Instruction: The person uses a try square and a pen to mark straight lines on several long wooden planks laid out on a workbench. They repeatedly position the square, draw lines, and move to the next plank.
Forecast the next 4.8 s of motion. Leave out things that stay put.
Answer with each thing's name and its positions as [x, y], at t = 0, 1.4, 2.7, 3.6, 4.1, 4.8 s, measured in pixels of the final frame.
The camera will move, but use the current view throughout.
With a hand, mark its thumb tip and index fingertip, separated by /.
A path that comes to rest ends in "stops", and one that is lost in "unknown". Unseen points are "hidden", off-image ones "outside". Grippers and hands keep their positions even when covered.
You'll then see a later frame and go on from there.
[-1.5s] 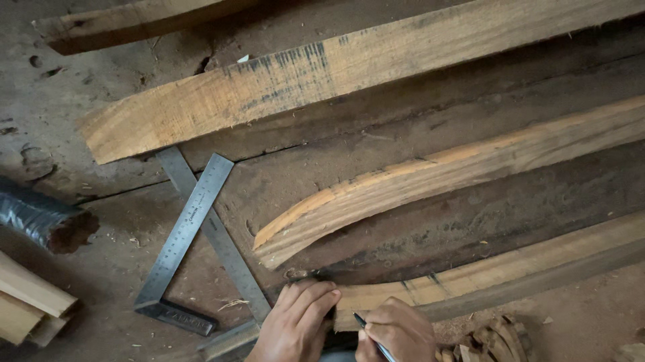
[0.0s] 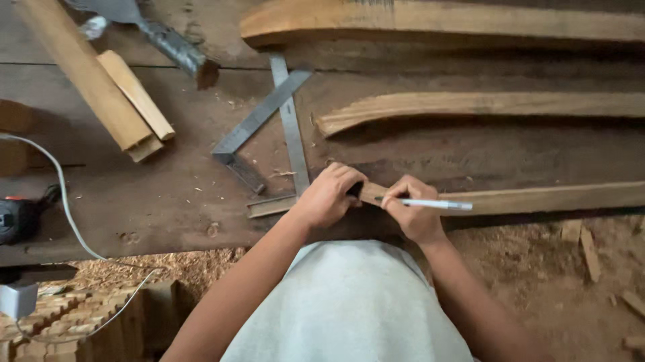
white ballpoint pen: [425, 203] [421, 183] [463, 210] [472, 226] [477, 234] [418, 203]
steel try square with black handle: [254, 126] [254, 126] [254, 126] [233, 110] [363, 138] [404, 151]
long curved wooden plank: [514, 200] [532, 194] [525, 202] outside stops
left hand: [355, 205]/[364, 179] [363, 199]/[365, 175] [358, 203]/[368, 182] [236, 168]/[185, 142] [347, 223]/[362, 204] [386, 224]/[408, 198]
right hand: [389, 197]/[390, 200] [385, 186]/[386, 190] [429, 186]/[417, 181] [535, 251]/[505, 248] [448, 222]/[429, 234] [396, 213]/[391, 223]

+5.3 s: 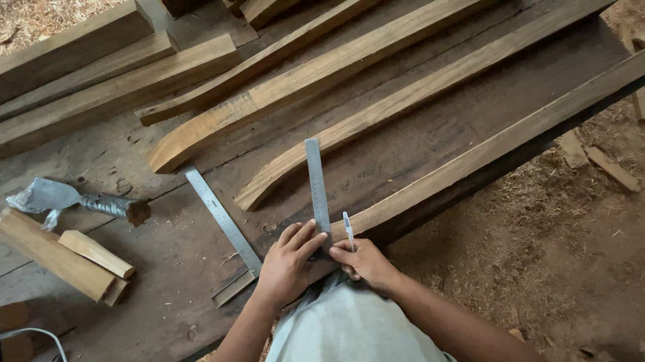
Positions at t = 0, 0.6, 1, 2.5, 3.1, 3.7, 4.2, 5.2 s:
white ballpoint pen: [349, 233] [348, 231] [375, 227] [374, 253] [360, 267] [366, 275] [389, 280] [380, 284]
steel try square with black handle: [319, 195] [317, 194] [319, 194] [318, 195] [317, 196] [314, 196] [293, 202] [289, 205]
left hand: [311, 267]/[322, 234] [307, 267]/[321, 234] [312, 266]/[322, 234] [307, 266]/[322, 236] [306, 266]/[321, 237] [307, 268]/[319, 237] [278, 279]/[293, 244] [276, 281]/[291, 245]
right hand: [331, 250]/[329, 257] [333, 250]/[329, 257] [361, 245]/[350, 245] [351, 244]/[347, 234] [340, 256]/[339, 245] [345, 269]/[345, 263] [368, 275]/[367, 271] [358, 280]/[357, 277]

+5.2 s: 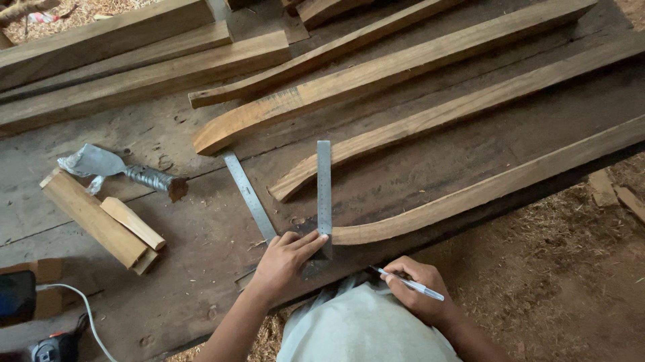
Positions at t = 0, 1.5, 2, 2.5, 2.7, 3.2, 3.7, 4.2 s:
white ballpoint pen: [409, 284] [361, 265] [360, 283] [418, 278] [421, 265] [383, 205] [329, 147] [332, 152]
steel try square with black handle: [324, 197] [323, 197] [321, 196] [216, 221] [217, 219] [226, 224] stops
long curved wooden plank with orange side: [458, 109] [458, 109] [458, 109] [458, 109] [458, 109] [417, 114] [392, 92] [369, 95]
left hand: [306, 268]/[324, 235] [301, 265]/[322, 237] [301, 267]/[320, 237] [236, 278]/[239, 247] [243, 271]/[238, 248] [296, 209]/[282, 198] [293, 204]/[286, 213] [295, 209]/[287, 205]
right hand: [388, 277]/[387, 274] [346, 259]/[340, 247] [344, 273]/[338, 262] [395, 262]/[392, 254] [394, 252]/[389, 248] [355, 205]/[349, 198] [312, 163]/[310, 164] [318, 171]/[316, 176]

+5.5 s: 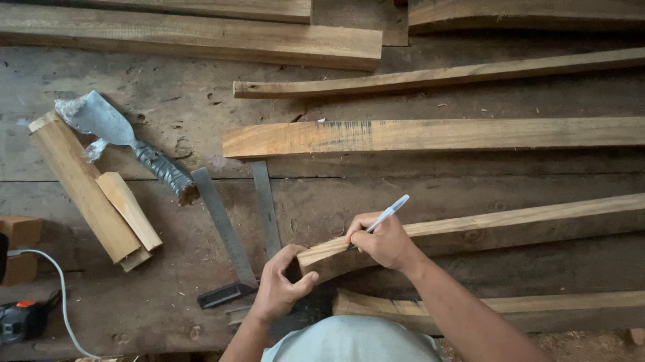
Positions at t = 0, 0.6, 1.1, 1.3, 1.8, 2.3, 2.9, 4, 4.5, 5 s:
white ballpoint pen: [381, 219] [359, 226] [351, 231] [349, 231] [349, 232] [423, 252] [361, 257] hidden [346, 240] [347, 240]
long curved wooden plank with orange side: [479, 230] [461, 235] [459, 238] [460, 237] [461, 238] [468, 220] [433, 208] [426, 209] stops
left hand: [316, 275]/[307, 257] [314, 278]/[307, 258] [315, 280]/[307, 260] [315, 281]/[307, 260] [315, 282]/[307, 261] [306, 271]/[302, 243] [296, 260]/[297, 234] [298, 256]/[302, 240] stops
right hand: [356, 237]/[350, 243] [332, 246]/[327, 251] [327, 251]/[321, 257] [327, 251]/[320, 257] [327, 252]/[321, 258] [381, 240]/[374, 236] [344, 244]/[348, 243] [360, 251]/[358, 237] [339, 239]/[341, 231] [339, 241]/[341, 231]

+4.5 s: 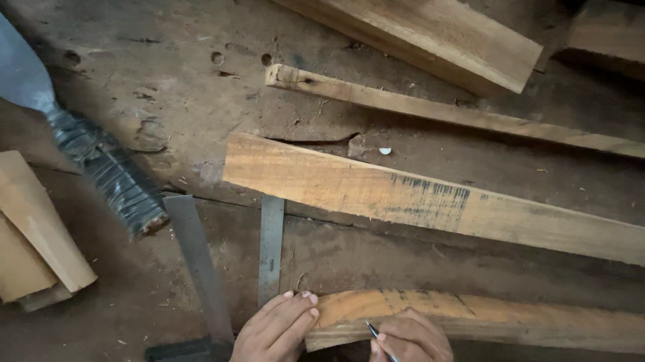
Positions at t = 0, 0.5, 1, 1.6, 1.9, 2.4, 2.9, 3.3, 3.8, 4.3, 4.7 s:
white ballpoint pen: [383, 344] [382, 341] [383, 342] [383, 342] [383, 342] [344, 349] [346, 355] [350, 354] [352, 356] [445, 345] [437, 349]
steel try square with black handle: [202, 276] [202, 276] [202, 276] [202, 276] [202, 276] [202, 276] [202, 276] [202, 276] [202, 276] [202, 276] [224, 245]
long curved wooden plank with orange side: [489, 320] [491, 323] [492, 325] [491, 322] [491, 321] [487, 322] [481, 318] [481, 313] [481, 312] [530, 279] [530, 279]
left hand: [301, 325]/[312, 309] [304, 323]/[314, 311] [303, 330]/[313, 312] [303, 325]/[313, 312] [302, 326]/[312, 311] [307, 334]/[319, 310] [307, 332]/[317, 311] [305, 333]/[317, 310] [305, 335]/[317, 311] [299, 340]/[299, 308] [229, 340]/[222, 310]
right hand: [369, 331]/[380, 334] [367, 331]/[376, 328] [369, 330]/[378, 331] [367, 329]/[377, 330] [371, 332]/[380, 334] [339, 349]/[355, 349] [328, 338]/[340, 342] [330, 339]/[341, 344] [334, 340]/[343, 343] [396, 312]/[383, 302] [414, 317]/[390, 307]

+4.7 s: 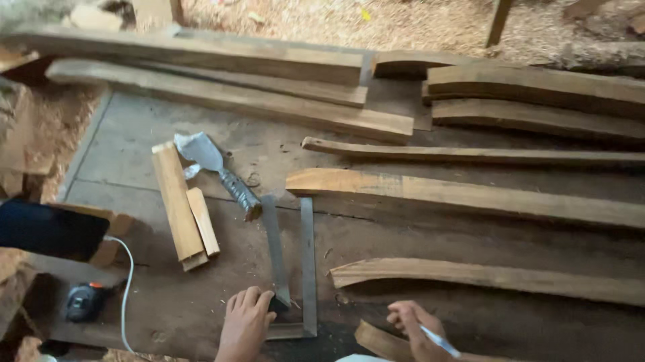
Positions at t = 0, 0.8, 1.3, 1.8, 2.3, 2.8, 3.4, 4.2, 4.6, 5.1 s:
white ballpoint pen: [435, 339] [411, 339] [408, 336] [409, 336] [408, 336] [406, 334] [406, 334] [405, 333] [404, 334] [398, 325]
steel try square with black handle: [276, 257] [328, 251] [328, 246] stops
left hand: [274, 318]/[272, 288] [338, 304]/[328, 293] [336, 276]/[321, 273] [336, 274]/[323, 277] stops
right hand: [405, 304]/[392, 309] [389, 321]/[385, 324] [388, 319]/[387, 321] [389, 319]/[388, 321] [389, 317]/[387, 320] [387, 316]/[386, 321] [387, 316]/[384, 319] [385, 316]/[384, 319] [385, 316]/[383, 318] [374, 309]/[370, 298]

